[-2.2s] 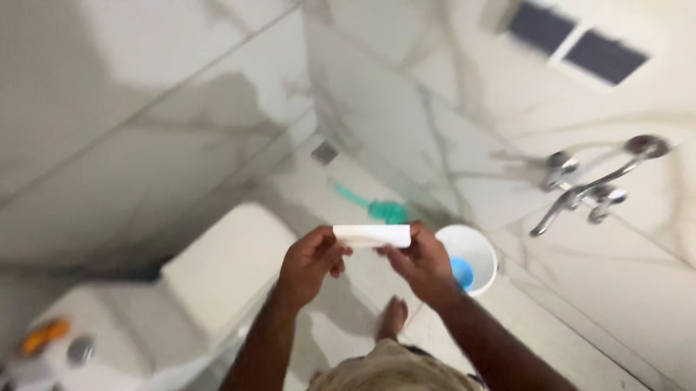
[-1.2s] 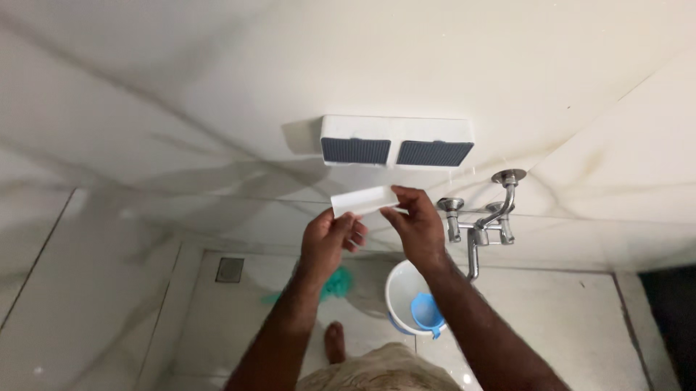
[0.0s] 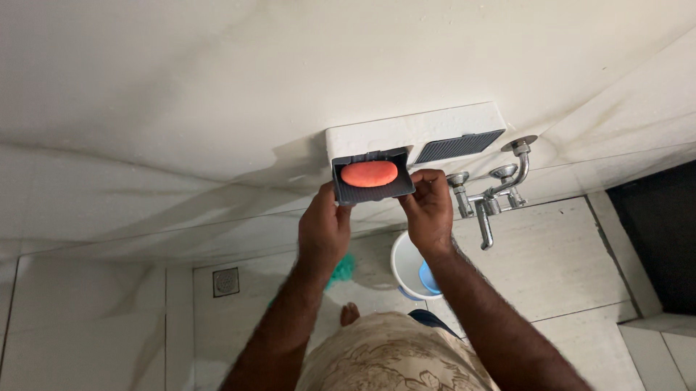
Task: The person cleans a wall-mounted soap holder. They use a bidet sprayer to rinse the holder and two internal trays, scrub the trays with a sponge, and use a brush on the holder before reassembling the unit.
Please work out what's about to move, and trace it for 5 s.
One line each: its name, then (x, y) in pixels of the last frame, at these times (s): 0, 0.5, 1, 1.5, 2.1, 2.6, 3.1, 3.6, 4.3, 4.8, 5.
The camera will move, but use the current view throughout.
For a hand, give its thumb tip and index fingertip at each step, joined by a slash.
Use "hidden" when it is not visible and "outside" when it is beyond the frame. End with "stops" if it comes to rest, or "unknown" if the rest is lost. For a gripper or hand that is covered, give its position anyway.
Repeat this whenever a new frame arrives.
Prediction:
white plastic drip tray: (369, 193) (371, 192) (361, 176) (361, 178) (364, 171) (367, 167) (365, 165) (341, 158) stops
dark ribbed tray with orange soap: (372, 179) (373, 170) (367, 154) (361, 153) stops
dark ribbed soap tray: (459, 147) (459, 147) (459, 147) (459, 147) (459, 147) (459, 147) (454, 142) (422, 124) stops
left hand: (353, 199)/(343, 185) (362, 196)/(341, 181) (341, 147)/(327, 146) (342, 170)/(312, 148) (344, 173)/(322, 162) (353, 172)/(325, 157) (355, 169)/(317, 150) (343, 163)/(298, 154) (318, 332)/(303, 325) (334, 360)/(310, 359) (336, 358)/(315, 358)
right hand: (401, 188)/(411, 180) (400, 189)/(412, 182) (388, 183)/(400, 178) (385, 175)/(392, 175) (388, 167)/(387, 177) (387, 185)/(388, 194) (432, 159)/(423, 164) (431, 170)/(425, 171) (373, 294)/(369, 261) (386, 322)/(388, 304) (369, 323)/(370, 312)

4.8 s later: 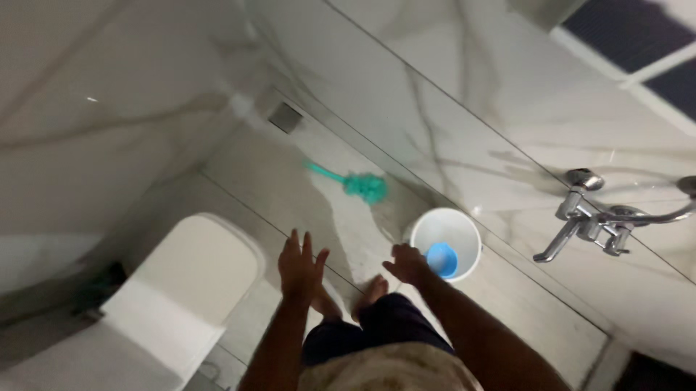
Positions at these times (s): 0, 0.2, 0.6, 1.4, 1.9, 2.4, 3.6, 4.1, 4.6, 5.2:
teal long-handled loofah brush: (351, 184) (351, 184) (351, 184) (354, 229) (383, 224) (322, 233) (362, 223) (399, 187) (392, 180) (378, 189)
chrome bidet sprayer: hidden hidden hidden hidden outside outside outside (409, 330) (416, 327) (421, 319)
left hand: (326, 254)/(306, 235) (325, 255)/(305, 241) (335, 243)/(318, 233) (332, 235)/(347, 239) (403, 286)/(381, 245) (261, 372)/(251, 376) (370, 378)/(336, 370) (407, 312)/(375, 312) (415, 309)/(383, 306) (418, 294)/(385, 291)
right hand: (384, 267)/(395, 257) (365, 258)/(372, 251) (358, 218)/(360, 210) (361, 249)/(354, 234) (410, 231)/(403, 231) (322, 337)/(310, 325) (379, 254)/(374, 246) (445, 194)/(430, 186) (438, 191)/(419, 185) (420, 204)/(398, 196)

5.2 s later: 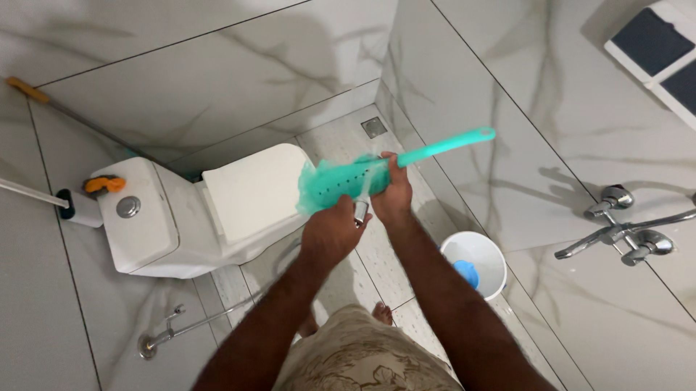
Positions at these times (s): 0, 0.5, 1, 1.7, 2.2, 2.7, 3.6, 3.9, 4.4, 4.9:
teal long-handled loofah brush: (383, 169) (371, 166) (373, 144) (385, 155) (396, 166) (384, 172) (398, 177) (392, 178) (371, 186) (405, 160)
chrome bidet sprayer: (360, 213) (352, 201) (365, 182) (330, 200) (335, 208) (332, 207) (322, 209) (319, 209) (337, 214) (339, 211)
left hand: (373, 218)/(350, 211) (367, 208)/(344, 199) (383, 190)/(354, 182) (354, 208)/(329, 194) (359, 220)/(334, 205) (355, 216)/(328, 205) (341, 214)/(314, 207) (336, 212)/(311, 207) (354, 223)/(329, 209) (359, 220)/(334, 210)
right hand: (395, 158)/(383, 153) (378, 158)/(367, 155) (346, 190)/(336, 182) (381, 163)/(392, 141) (397, 155)/(387, 160) (380, 166)/(378, 157) (406, 168)/(385, 163) (397, 169)/(378, 167) (372, 178)/(361, 174) (395, 153)/(394, 144)

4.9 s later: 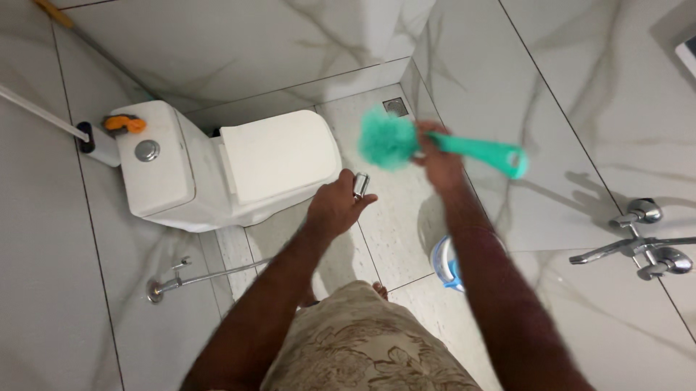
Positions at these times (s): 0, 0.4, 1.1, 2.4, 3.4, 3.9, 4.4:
teal long-handled loofah brush: (430, 141) (477, 118) (446, 148) (555, 181) (616, 122) (598, 123) (594, 137)
chrome bidet sprayer: (360, 186) (352, 192) (356, 122) (334, 181) (409, 178) stops
left hand: (376, 198)/(351, 185) (367, 204)/(346, 192) (377, 138)/(356, 124) (347, 190)/(336, 185) (423, 188)/(410, 183) stops
right hand: (421, 133)/(421, 123) (469, 111)/(469, 103) (465, 140)/(462, 133) (556, 176)/(552, 180) (666, 106)/(641, 105) (646, 106)/(631, 99) (648, 117)/(635, 108)

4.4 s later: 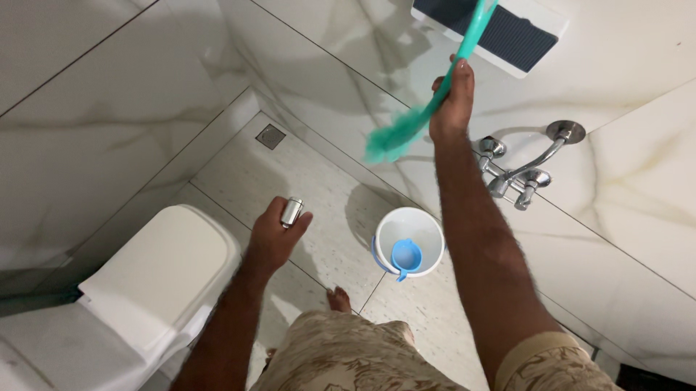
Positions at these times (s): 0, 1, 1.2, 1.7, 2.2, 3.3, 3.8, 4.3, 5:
teal long-handled loofah brush: (438, 98) (423, 103) (418, 102) (433, 120) (433, 120) (433, 120) (433, 120) (433, 120) hidden
chrome bidet sprayer: (291, 212) (288, 219) (287, 218) (284, 219) (261, 235) (197, 335) (202, 336) (188, 334) (149, 376)
left hand: (309, 217)/(294, 217) (305, 222)/(289, 219) (303, 222)/(288, 220) (301, 222)/(284, 221) (282, 243)/(258, 221) (151, 284)/(175, 282) (182, 288)/(205, 303) (171, 322)/(182, 314) (159, 368)/(137, 384)
right hand: (461, 68)/(451, 63) (426, 93)/(428, 89) (419, 98)/(425, 96) (396, 132)/(401, 132) (261, 216)/(254, 222) (206, 336)/(226, 327) (207, 338)/(225, 328) (194, 347)/(214, 332) (217, 352)/(206, 326)

